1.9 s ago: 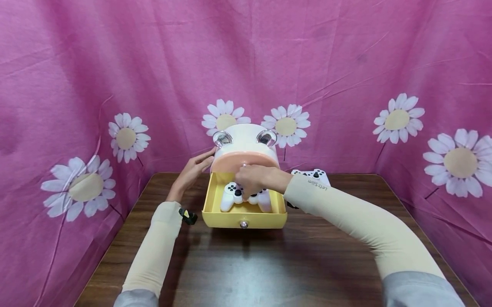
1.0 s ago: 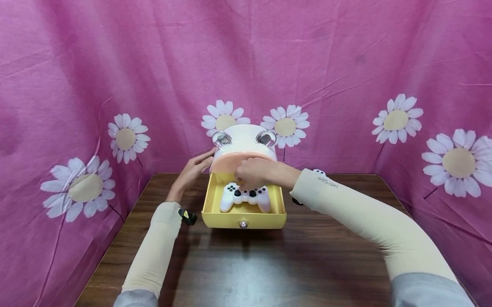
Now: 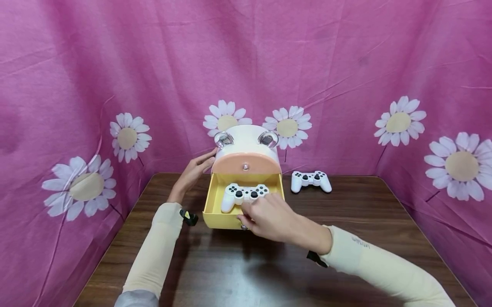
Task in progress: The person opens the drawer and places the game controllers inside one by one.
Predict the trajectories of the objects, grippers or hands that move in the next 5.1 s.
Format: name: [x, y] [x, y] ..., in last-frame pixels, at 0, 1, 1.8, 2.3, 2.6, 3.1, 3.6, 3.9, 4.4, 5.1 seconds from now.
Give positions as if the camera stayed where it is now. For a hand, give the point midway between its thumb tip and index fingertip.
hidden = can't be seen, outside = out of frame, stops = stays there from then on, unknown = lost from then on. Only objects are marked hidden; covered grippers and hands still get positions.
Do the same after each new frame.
white game controller: [246, 194] [246, 194] [247, 189] [247, 179] [247, 176] hidden hidden hidden hidden hidden
yellow drawer with silver knob: [245, 206] [246, 206] [246, 202] [246, 191] [246, 187] [246, 182] stops
right hand: [250, 219] [250, 233] [252, 224] [251, 206] [251, 198] [251, 190] [251, 190] [252, 193] [252, 203] [247, 201]

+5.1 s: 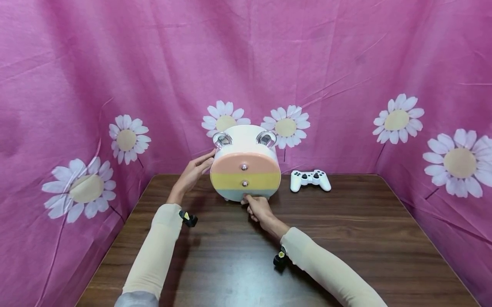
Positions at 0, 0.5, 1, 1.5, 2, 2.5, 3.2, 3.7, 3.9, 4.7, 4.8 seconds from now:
pale green drawer with silver knob: [244, 195] [245, 199] [244, 207] [245, 212] stops
right hand: [247, 201] [246, 209] [245, 225] [247, 235] [246, 243] [245, 243] [251, 255] [271, 221] [287, 196] [314, 167] [314, 168]

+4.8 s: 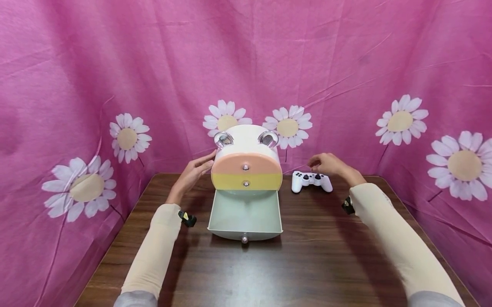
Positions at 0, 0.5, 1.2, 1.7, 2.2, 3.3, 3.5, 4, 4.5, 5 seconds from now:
white game controller: [311, 179] [310, 179] [311, 183] [311, 183] [311, 183] [316, 186] [313, 188] [299, 193] [284, 195] [265, 199]
right hand: [316, 169] [316, 175] [316, 185] [316, 186] [315, 185] [318, 192] [318, 194] [303, 200] [288, 201] [269, 205]

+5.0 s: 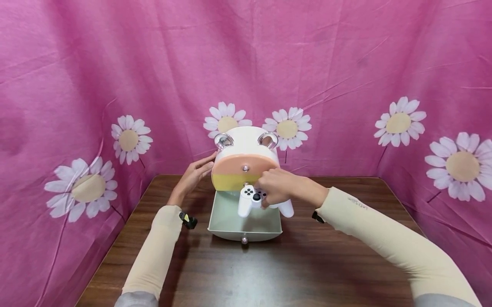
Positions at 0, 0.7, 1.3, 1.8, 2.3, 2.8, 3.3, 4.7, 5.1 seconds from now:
white game controller: [264, 199] [251, 207] [247, 210] [246, 209] [246, 209] [246, 209] [246, 209] [246, 209] [246, 205]
right hand: [269, 205] [254, 213] [248, 216] [248, 214] [248, 214] [253, 210] [252, 224] [250, 251] [249, 243]

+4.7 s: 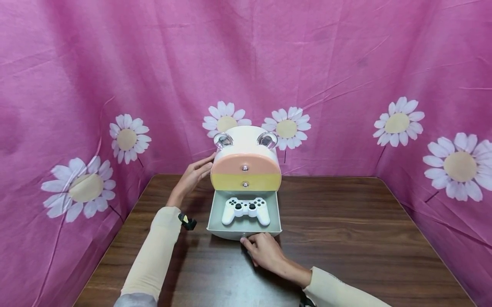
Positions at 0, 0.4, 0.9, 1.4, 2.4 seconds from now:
white game controller: [246, 209] [246, 204] [247, 199] [246, 194] hidden
pale green drawer with silver knob: [244, 217] [244, 215] [246, 210] [246, 205] [246, 197]
right hand: [249, 250] [249, 243] [250, 230] [250, 223] [249, 204]

